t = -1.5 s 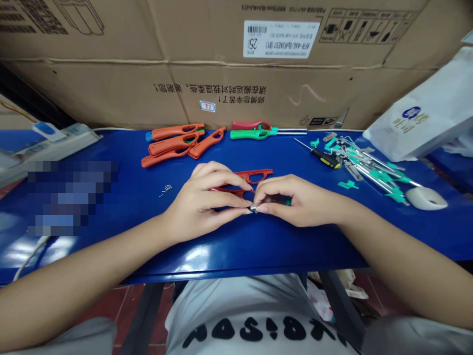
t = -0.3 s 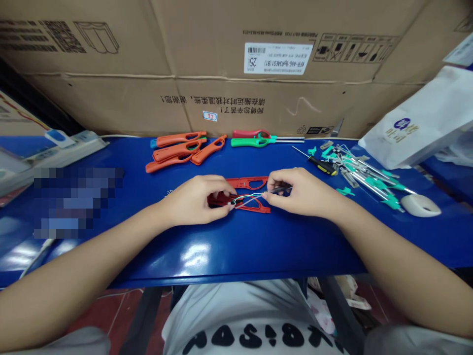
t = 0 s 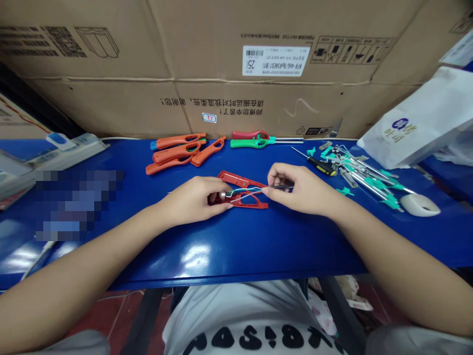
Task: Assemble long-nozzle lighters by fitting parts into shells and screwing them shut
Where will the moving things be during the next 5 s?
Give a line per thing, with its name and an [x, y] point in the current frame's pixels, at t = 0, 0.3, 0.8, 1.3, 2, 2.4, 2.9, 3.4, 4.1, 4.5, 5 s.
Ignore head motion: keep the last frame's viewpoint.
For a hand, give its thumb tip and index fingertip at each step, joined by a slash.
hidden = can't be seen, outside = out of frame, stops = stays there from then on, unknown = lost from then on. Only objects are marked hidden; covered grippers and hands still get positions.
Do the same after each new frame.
metal nozzle tube with teal collar and wires: [282, 186] [278, 192] [275, 195] [276, 194] [272, 194] [268, 196] [276, 199] [273, 201] [274, 208] [276, 200] [281, 198]
left hand: [231, 205]/[229, 202] [231, 205]/[234, 200] [235, 207]/[233, 202] [234, 198]/[237, 193] [234, 198]/[238, 198] [233, 196]/[239, 195] [236, 200]/[241, 198] [236, 201]/[241, 199] stops
right hand: [264, 194]/[273, 190] [264, 199]/[274, 194] [263, 200]/[272, 196] [261, 199]/[271, 197] [268, 193]/[270, 199] [269, 194]/[272, 201] [266, 202]/[270, 204] [266, 203]/[260, 202] [265, 217]/[264, 221] [254, 209]/[251, 207] [251, 205]/[255, 206]

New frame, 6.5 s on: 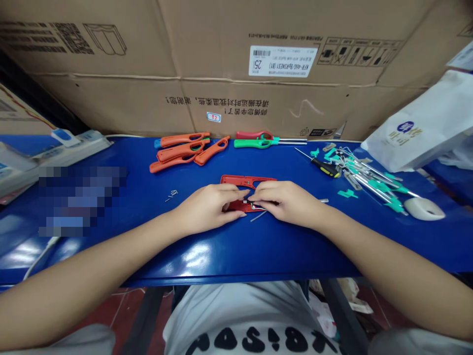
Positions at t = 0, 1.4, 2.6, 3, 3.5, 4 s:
red lighter shell half with inner parts: [239, 205] [245, 204] [241, 214] stops
metal nozzle tube with teal collar and wires: [290, 203] [277, 205] [277, 209] [273, 209] stops
left hand: [242, 214]/[251, 198] [240, 212]/[243, 204] [243, 220]/[248, 224] stops
right hand: [256, 203]/[248, 206] [268, 211]/[262, 210] [263, 217]/[261, 216] [264, 214]/[262, 218] stops

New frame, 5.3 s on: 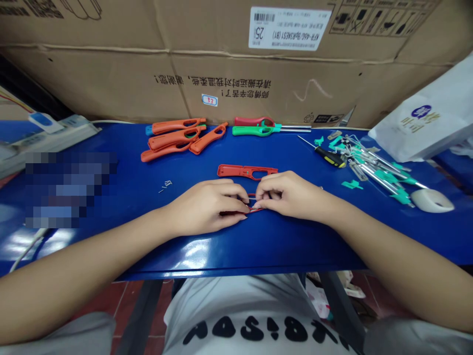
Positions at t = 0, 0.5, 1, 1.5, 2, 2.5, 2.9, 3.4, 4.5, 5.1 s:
red lighter shell half with inner parts: [241, 208] [239, 209] [243, 205] [243, 205] [242, 205] [238, 205] [242, 197] [238, 189] [236, 194] [239, 198]
metal nozzle tube with teal collar and wires: [277, 200] [277, 201] [280, 201] [280, 201] [279, 200] [276, 202] [284, 197] [291, 186] [296, 193] [284, 200]
teal plastic trigger: [352, 184] [352, 184] [352, 184] [352, 184] [352, 184] [352, 184] [352, 184] [351, 185] [263, 183] [262, 182]
left hand: [245, 216]/[252, 216] [246, 215]/[253, 214] [243, 212]/[251, 213] [244, 213]/[251, 212] [244, 212]/[253, 210] [247, 212]/[252, 210] [242, 204]/[247, 202] [236, 194]/[245, 194] [235, 201]/[246, 191] [237, 207]/[248, 197]
right hand: [256, 207]/[260, 206] [258, 207]/[264, 208] [269, 205]/[270, 206] [267, 204]/[269, 206] [263, 205]/[269, 204] [254, 209]/[262, 204] [271, 182]/[269, 183] [352, 186]/[343, 185] [285, 163]/[291, 165] [258, 181]/[264, 185]

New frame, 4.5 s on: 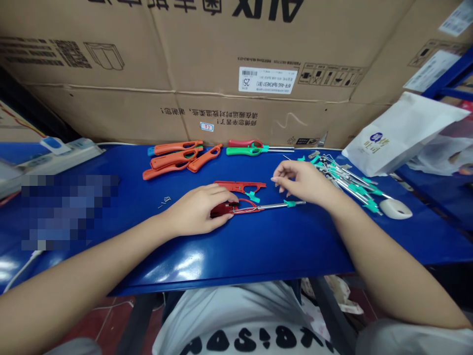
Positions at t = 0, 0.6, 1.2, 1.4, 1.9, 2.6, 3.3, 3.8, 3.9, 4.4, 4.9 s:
metal nozzle tube with teal collar and wires: [282, 205] [273, 212] [269, 212] [271, 213] [262, 213] [259, 214] [259, 215] [259, 215] [259, 215] hidden hidden
teal plastic trigger: [253, 197] [253, 196] [251, 199] [252, 202] [248, 204] [247, 206] [247, 208] [246, 205] [248, 206] [244, 209] [242, 211]
left hand: [230, 215]/[239, 205] [231, 220]/[241, 210] [239, 220]/[244, 217] [239, 218]/[244, 217] [239, 216]/[242, 211] [238, 217]/[239, 211] [238, 218]/[239, 215] [237, 218]/[240, 213] stops
right hand: [272, 180]/[277, 181] [250, 196]/[255, 199] [258, 200]/[259, 202] [258, 202]/[262, 205] [252, 207]/[256, 207] [247, 207]/[254, 208] [246, 211]/[255, 208] [251, 206]/[254, 207] [254, 206]/[256, 209] [254, 212]/[252, 214] [252, 213]/[253, 217]

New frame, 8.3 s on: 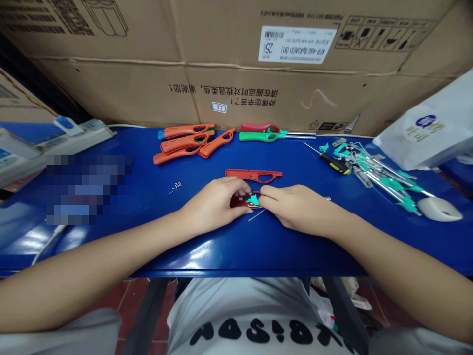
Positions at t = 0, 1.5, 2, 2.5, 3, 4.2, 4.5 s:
left hand: [251, 209]/[251, 198] [250, 209]/[259, 203] [253, 208]/[259, 203] [250, 206]/[258, 199] [248, 206]/[253, 204] [256, 204]/[251, 193] [254, 205]/[250, 191]
right hand: [273, 205]/[264, 208] [266, 207]/[267, 209] [267, 209]/[266, 211] [270, 207]/[265, 210] [276, 205]/[271, 206] [275, 201]/[270, 201] [275, 201]/[272, 200]

